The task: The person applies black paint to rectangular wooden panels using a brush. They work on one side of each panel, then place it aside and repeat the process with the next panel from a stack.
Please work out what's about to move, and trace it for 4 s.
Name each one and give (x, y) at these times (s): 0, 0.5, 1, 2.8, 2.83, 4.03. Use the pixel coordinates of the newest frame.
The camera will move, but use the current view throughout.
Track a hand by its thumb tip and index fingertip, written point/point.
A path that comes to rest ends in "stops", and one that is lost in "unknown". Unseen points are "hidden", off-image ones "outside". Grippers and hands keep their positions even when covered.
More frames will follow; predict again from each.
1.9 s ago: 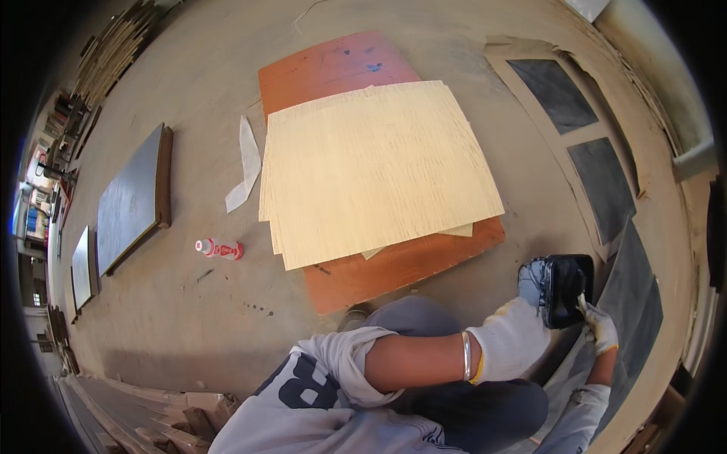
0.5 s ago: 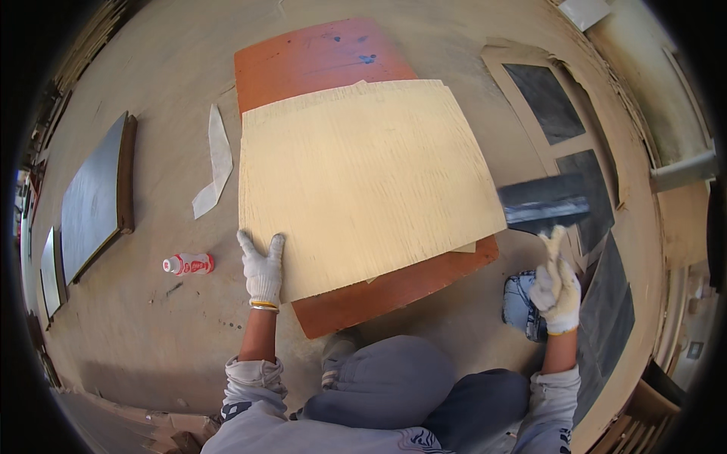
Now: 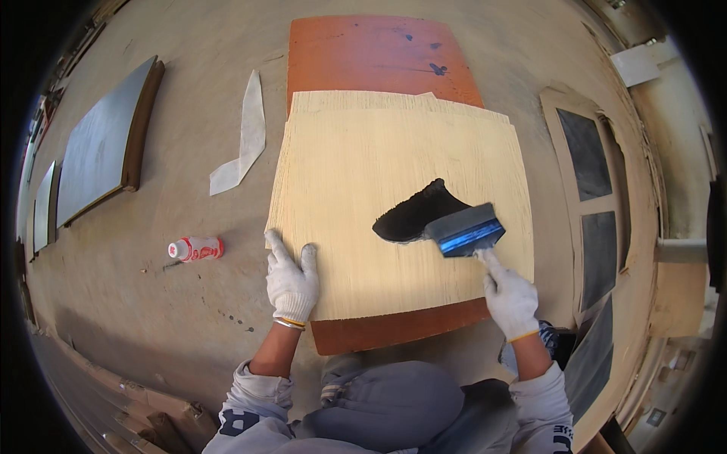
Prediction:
wide paint brush with wooden handle: (471, 238) (479, 221) (483, 170) (397, 238) (415, 229) (374, 283)
left hand: (309, 248)/(267, 233) (301, 246)/(273, 227) (303, 245)/(272, 226) (293, 247)/(273, 227) (294, 245)/(274, 225) (283, 238)/(266, 218)
right hand: (487, 277)/(486, 251) (492, 257)/(488, 231) (494, 197)/(495, 176) (434, 255)/(410, 246) (440, 253)/(416, 242) (417, 308)/(398, 290)

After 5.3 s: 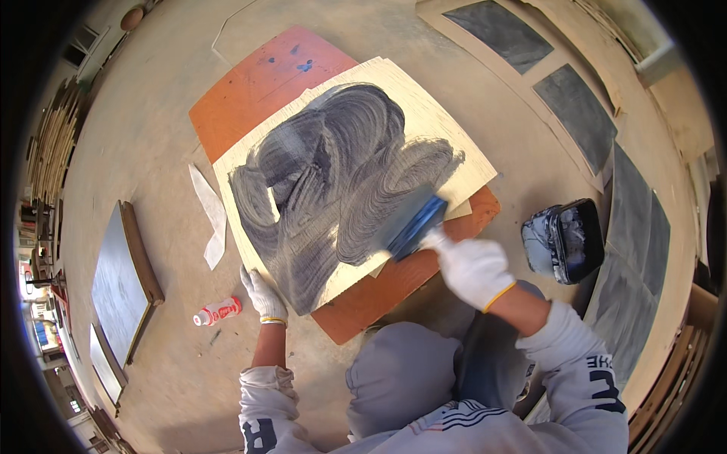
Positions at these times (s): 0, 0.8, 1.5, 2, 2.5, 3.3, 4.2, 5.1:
wide paint brush with wooden handle: (419, 228) (429, 231) (456, 170) (404, 139) (354, 128) (344, 99) (390, 87) (343, 102)
left hand: (251, 271)/(245, 262) (246, 268)/(240, 261) (251, 268)/(244, 261) (252, 275)/(245, 269) (259, 275)/(248, 269) (267, 273)/(257, 267) (262, 276)/(252, 271) (256, 272)/(247, 266)
right hand: (446, 253)/(436, 232) (456, 257)/(449, 242) (476, 188)/(470, 180) (426, 148)/(420, 135) (380, 136)/(375, 126) (370, 102)/(371, 92) (411, 95)/(409, 88) (351, 106)/(354, 105)

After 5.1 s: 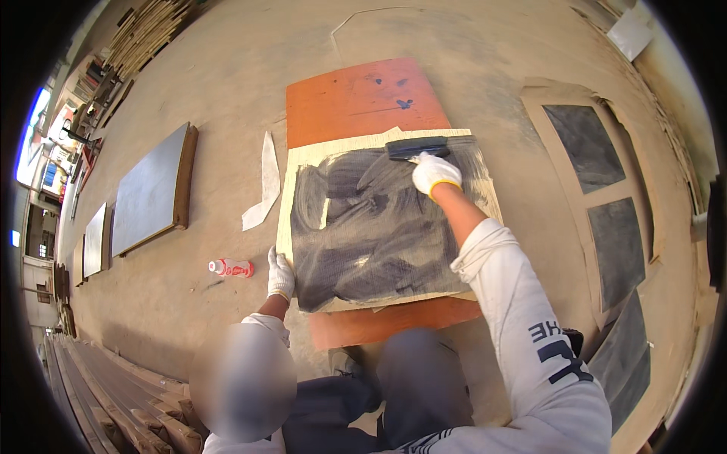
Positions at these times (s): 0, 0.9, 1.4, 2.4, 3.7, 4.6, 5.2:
wide paint brush with wooden handle: (417, 152) (342, 157) (309, 161) (311, 197) (322, 271) (370, 253) (368, 282)
left hand: (275, 253)/(269, 243) (288, 251)/(280, 244) (290, 251)/(282, 242) (290, 252)/(283, 244) (258, 302)/(262, 293) (259, 323)/(263, 315) (258, 326)/(262, 317)
right hand: (421, 160)/(424, 158) (343, 171)/(349, 165) (315, 179)/(322, 172) (331, 190)/(324, 183) (348, 278)/(338, 268) (388, 220)/(386, 213) (358, 251)/(358, 240)

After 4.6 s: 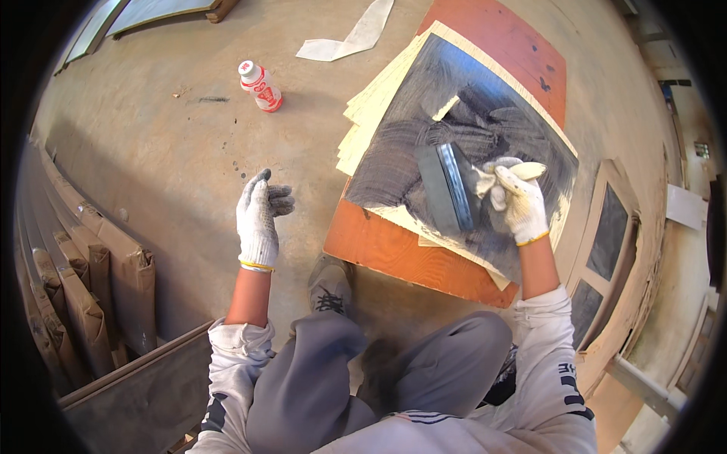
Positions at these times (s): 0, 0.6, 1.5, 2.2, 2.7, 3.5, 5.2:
wide paint brush with wooden handle: (457, 186) (452, 217) (412, 199) (481, 241) (508, 257) (510, 239) (548, 205)
left hand: (262, 181)/(269, 171) (260, 184)/(267, 173) (287, 172)/(294, 162) (279, 156)/(287, 145) (305, 118)/(312, 104) (528, 192)/(572, 192) (546, 190)/(552, 187)
right hand: (504, 173)/(502, 164) (470, 180)/(472, 168) (425, 161)/(429, 150) (499, 214)/(499, 203) (526, 234)/(526, 221) (533, 196)/(532, 184) (501, 432)/(525, 419)

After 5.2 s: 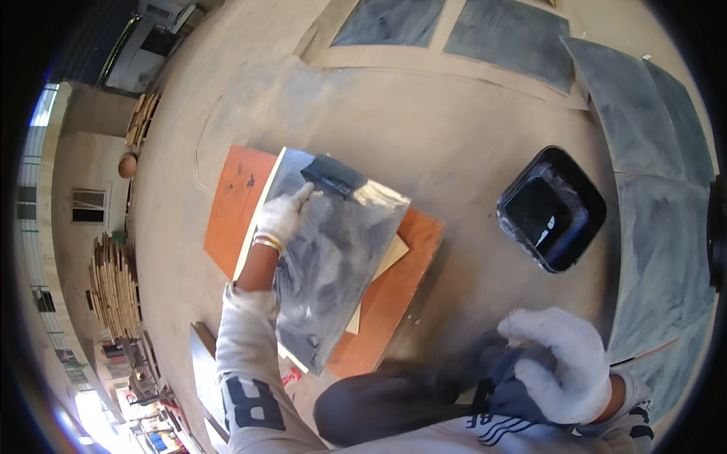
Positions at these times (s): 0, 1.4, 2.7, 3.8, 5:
wide paint brush with wooden handle: (326, 182) (352, 202) (344, 212) (315, 210) (319, 296)
left hand: (306, 200)/(307, 185) (339, 230)/(336, 217) (330, 238)/(327, 229) (301, 234)/(300, 222) (337, 326)/(319, 309)
right hand: (521, 365)/(513, 326) (496, 378)/(487, 332) (497, 371)/(484, 325) (494, 368)/(474, 322) (386, 316)/(372, 292)

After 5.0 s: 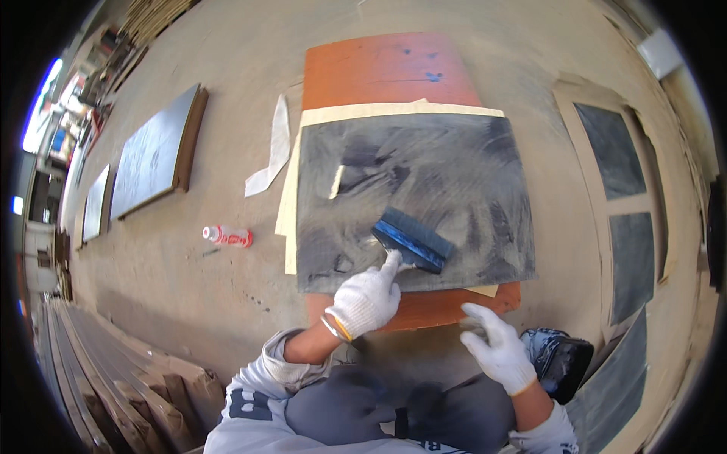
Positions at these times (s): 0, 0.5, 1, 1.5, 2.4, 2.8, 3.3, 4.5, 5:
wide paint brush with wooden handle: (408, 246) (405, 224) (387, 198) (360, 201) (410, 227) (358, 155) (333, 212) (568, 220) (566, 220)
left hand: (393, 286)/(391, 252) (386, 329)/(390, 300) (277, 309)/(287, 294) (277, 306)/(285, 292) (300, 305)/(300, 291) (303, 307)/(309, 293) (299, 310)/(306, 297) (325, 300)/(342, 283) (285, 280)/(286, 269)
right hand: (467, 338)/(468, 308) (407, 263)/(412, 231) (409, 219)/(398, 199) (382, 208)/(375, 198) (443, 248)/(429, 229) (376, 162)/(371, 149) (358, 221)/(345, 213) (544, 249)/(548, 250) (546, 256)/(551, 251)

